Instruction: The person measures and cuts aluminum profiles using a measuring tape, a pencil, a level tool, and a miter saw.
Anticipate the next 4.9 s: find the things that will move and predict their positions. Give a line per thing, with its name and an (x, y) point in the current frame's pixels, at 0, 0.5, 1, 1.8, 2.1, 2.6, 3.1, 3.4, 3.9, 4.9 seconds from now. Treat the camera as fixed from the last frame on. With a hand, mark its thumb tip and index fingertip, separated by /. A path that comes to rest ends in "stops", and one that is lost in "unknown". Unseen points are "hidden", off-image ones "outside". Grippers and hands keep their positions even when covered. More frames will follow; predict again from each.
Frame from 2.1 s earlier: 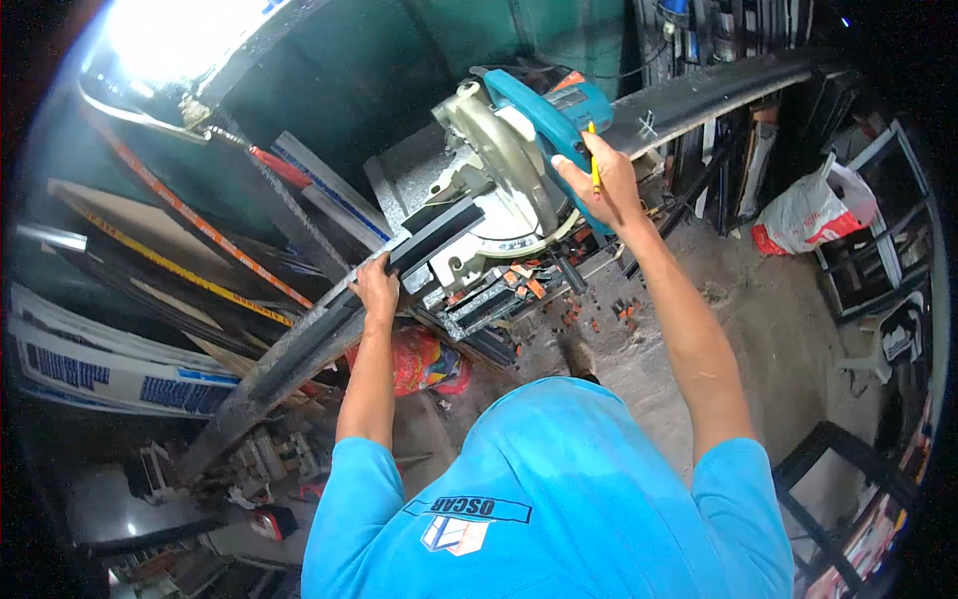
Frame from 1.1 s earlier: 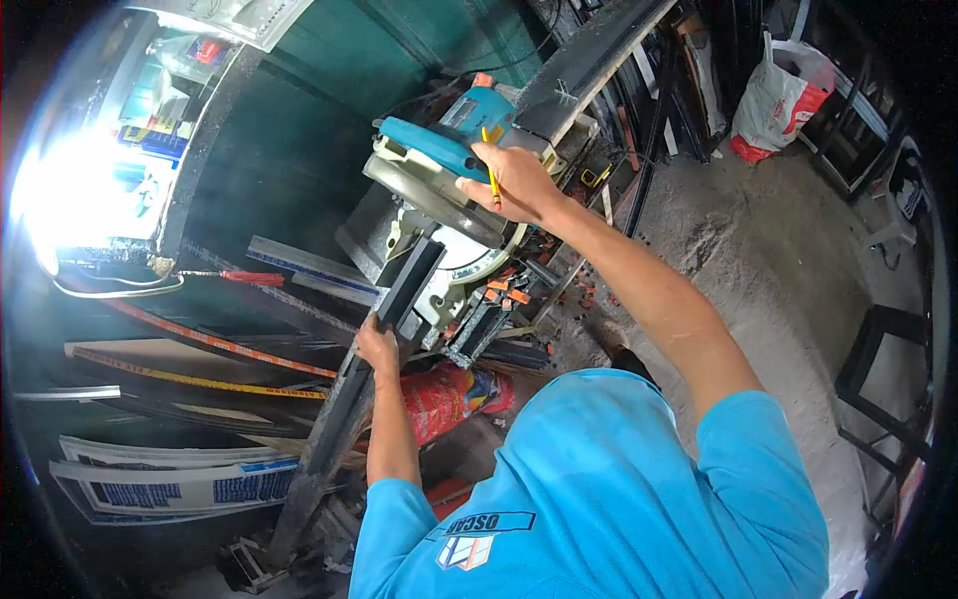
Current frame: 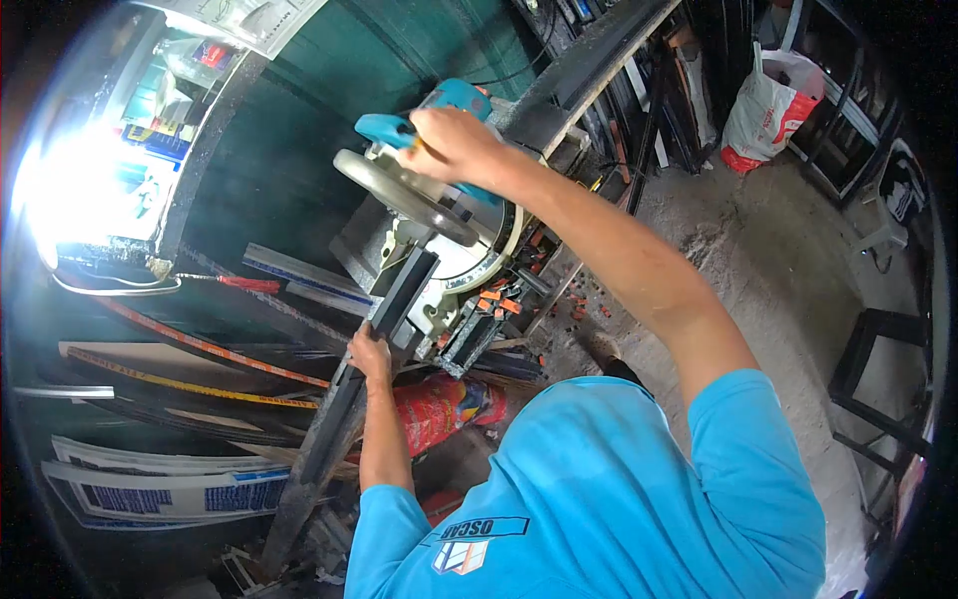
miter saw with teal handle: (416, 177) (360, 150) stops
yellow pencil: (428, 147) (445, 141) (469, 221) hidden hidden hidden (490, 326) (392, 313) (344, 365) (497, 271)
black aluminum profile: (395, 304) (394, 301) (399, 299) (399, 304) (395, 306) (388, 310) (370, 334) (371, 337) (368, 370) (354, 388)
black aluminum profile: (329, 427) (329, 427) (329, 427) (329, 427) (329, 427) (329, 427) (331, 433) (325, 454) (358, 522) (397, 368)
small aluminum offcut: hidden (430, 199) (460, 208) (649, 287) hidden hidden hidden hidden hidden hidden
left hand: (383, 337)/(369, 322) (389, 335)/(365, 318) (399, 345)/(371, 323) (400, 346)/(369, 322) (401, 348)/(368, 324) (393, 335)/(365, 322) (336, 420)/(322, 407) (323, 456)/(312, 448) (345, 536)/(333, 527) (440, 354)/(425, 342)
right hand: (403, 155)/(427, 140) (420, 155)/(410, 127) (456, 217)/(464, 198) (668, 272)/(662, 274) (796, 156)/(785, 151) (664, 260)/(659, 272) (481, 343)/(476, 334) (401, 315)/(375, 314) (361, 374)/(351, 373) (466, 284)/(451, 290)

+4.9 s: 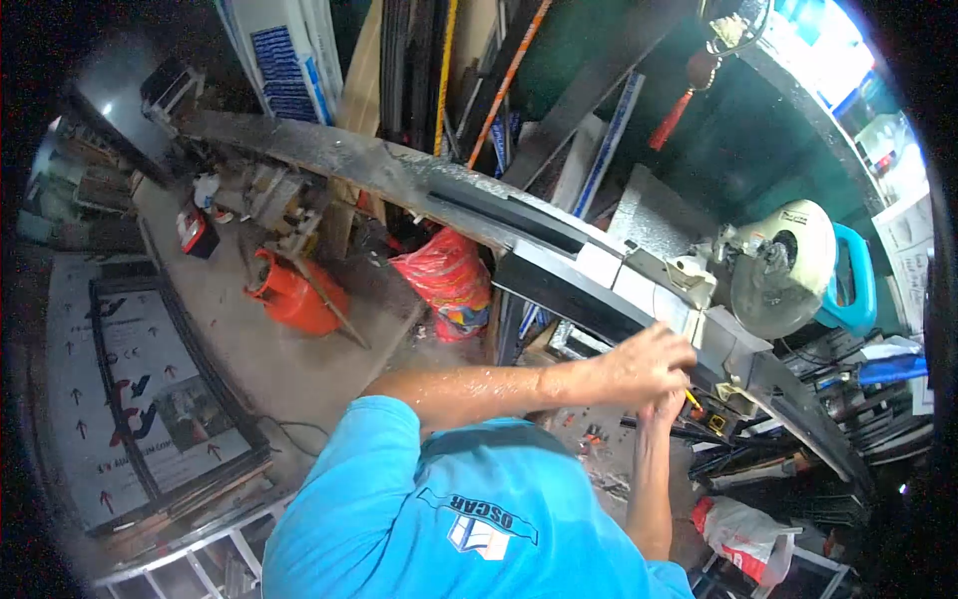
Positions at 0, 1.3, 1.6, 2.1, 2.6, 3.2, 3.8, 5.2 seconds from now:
yellow pencil: (692, 400) hidden hidden (613, 531) (612, 391) (580, 392) (605, 417) (803, 448)
black aluminum profile: (591, 307) (620, 415) (606, 447) (599, 434) (629, 366) (536, 352) (620, 364) (613, 273)
left hand: (660, 394)/(672, 381) (572, 468)/(577, 465) (562, 486)/(571, 484) (590, 470)/(610, 473) (611, 359)/(629, 345) (564, 365)/(572, 357) (609, 352)/(640, 333) (641, 287)/(665, 282)
right hand: (675, 369)/(665, 351) (620, 479)/(610, 471) (596, 501)/(589, 491) (614, 500)/(608, 489) (620, 367)/(603, 384) (568, 382)/(572, 382) (597, 395)/(599, 389) (797, 423)/(797, 407)

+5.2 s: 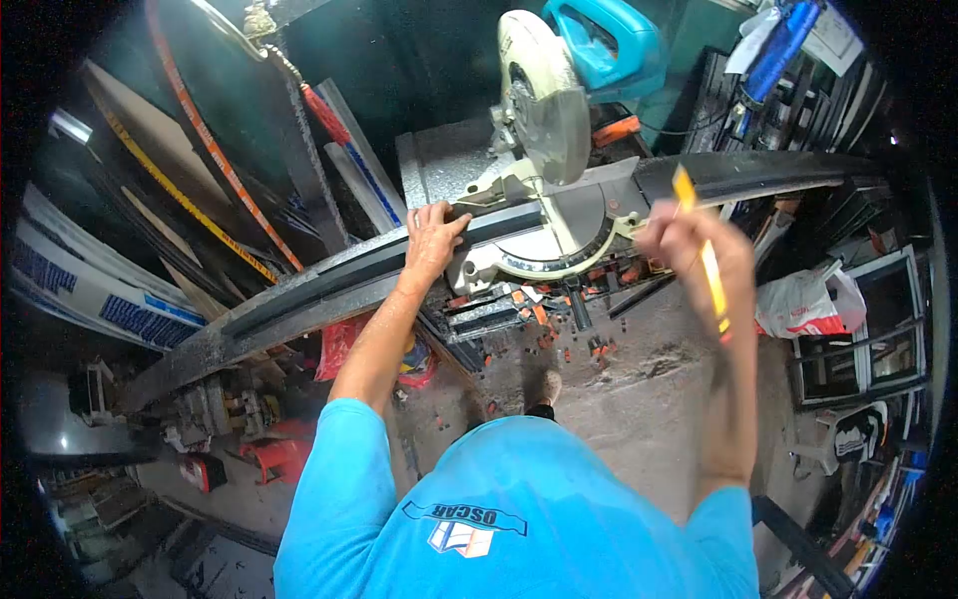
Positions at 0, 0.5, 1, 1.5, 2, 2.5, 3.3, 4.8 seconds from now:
miter saw with teal handle: (554, 97) (556, 97) (560, 123) (564, 151) (569, 161) (570, 163) (577, 179) (572, 174)
yellow pencil: (704, 255) (694, 198) (681, 150) (668, 111) (672, 140) (667, 149) (665, 202) (647, 237)
right hand: (661, 239)/(651, 218) outside unknown

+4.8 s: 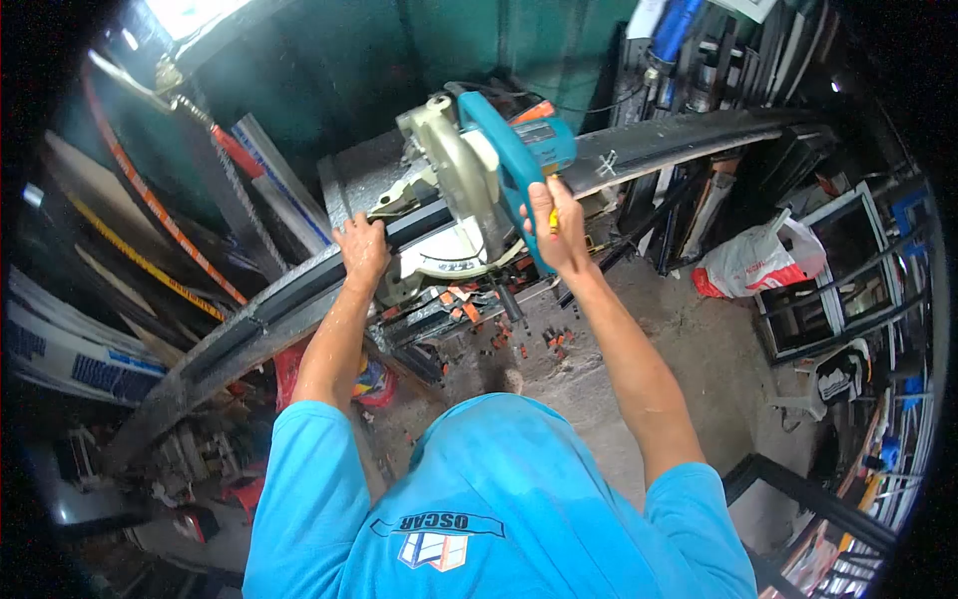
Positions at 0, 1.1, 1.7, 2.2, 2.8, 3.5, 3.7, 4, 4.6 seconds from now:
miter saw with teal handle: (479, 168) (449, 97) stops
yellow pencil: (552, 214) (599, 226) (537, 268) (585, 290) (604, 224) (523, 242) (497, 251) (549, 191) (537, 178)
black aluminum profile: (356, 258) (236, 237) (408, 250) (429, 245) (412, 247) (403, 248) stops
yellow tape measure: (583, 243) (583, 243) (583, 243) (583, 243) (591, 234) (504, 259) (488, 268) (533, 203) (526, 194)
left hand: (382, 246)/(377, 233) (241, 241)/(225, 228) (356, 251)/(367, 256) (416, 258)/(407, 253) (379, 259)/(374, 242) (477, 242)/(478, 252) (467, 260)/(462, 269) (313, 277)/(307, 276) (291, 292)/(286, 293)
right hand: (533, 183)/(527, 192) (555, 207)/(557, 189) (518, 275)/(526, 255) (564, 293)/(576, 276) (587, 240)/(594, 223) (507, 249)/(492, 246) (481, 282)/(479, 250) (535, 225)/(530, 188) (526, 205)/(523, 169)

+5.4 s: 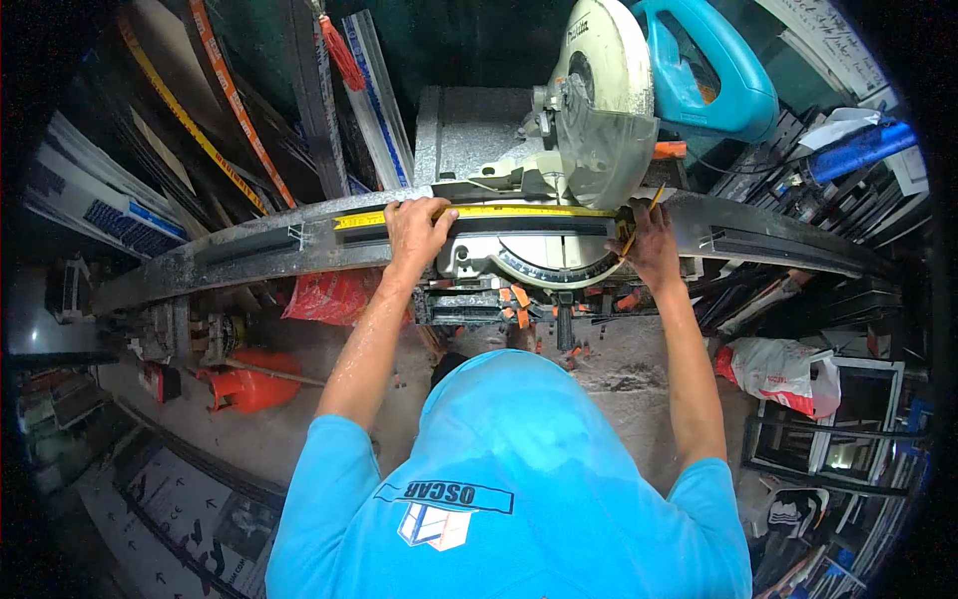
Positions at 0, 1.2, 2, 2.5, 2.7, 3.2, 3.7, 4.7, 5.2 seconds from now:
yellow pencil: (642, 222) (567, 239) (573, 223) (564, 217) (565, 217) (570, 216) (565, 216) (665, 265) (670, 301)
black aluminum profile: (476, 228) (476, 223) (473, 222) (478, 222) (479, 222) (479, 222) (479, 222) (510, 222) (494, 213)
yellow tape measure: (624, 228) (632, 239) (633, 238) (632, 238) (632, 238) (632, 239) (632, 239) (653, 246) (656, 310)
left hand: (453, 214)/(445, 204) (455, 205)/(447, 205) (454, 205)/(445, 206) (454, 205)/(447, 206) (454, 205)/(446, 205) (454, 205)/(447, 205) (455, 205)/(445, 203) (518, 273)/(533, 266) (483, 220)/(478, 199)
right hand: (609, 244)/(629, 203) (547, 226)/(550, 194) (552, 214)/(552, 213) (551, 211)/(565, 216) (553, 209)/(565, 214) (554, 206)/(568, 213) (554, 197)/(570, 208) (649, 259)/(664, 231) (653, 308)/(672, 283)

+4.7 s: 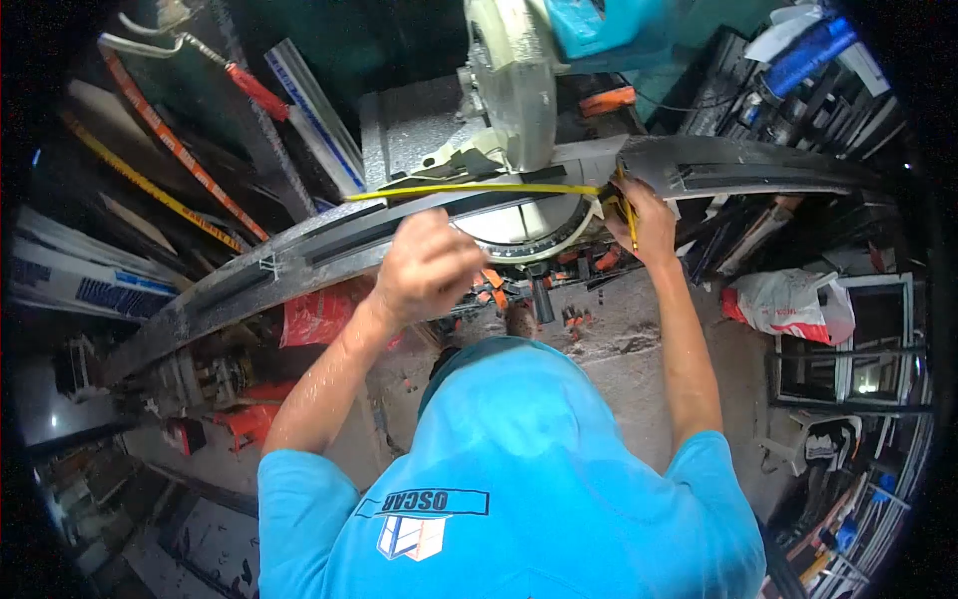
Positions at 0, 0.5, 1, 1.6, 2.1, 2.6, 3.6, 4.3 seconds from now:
miter saw with teal handle: (527, 72) (527, 72) (527, 72) (541, 83) (547, 141) (545, 143) (543, 124) (546, 144)
yellow pencil: (629, 214) (648, 251) (733, 190) outside (653, 139) (648, 136) (681, 82) (676, 142)
yellow tape measure: (614, 198) (637, 264) (637, 254) stops
left hand: (463, 256)/(474, 245) (435, 211)/(426, 191) (449, 208)/(437, 187) stops
right hand: (610, 212)/(618, 179) (632, 262)/(647, 232) (708, 145)/(695, 131) outside/(579, 1) (603, 95)/(614, 124) (601, 97)/(615, 128) (613, 41)/(603, 115) (629, 89)/(607, 144)

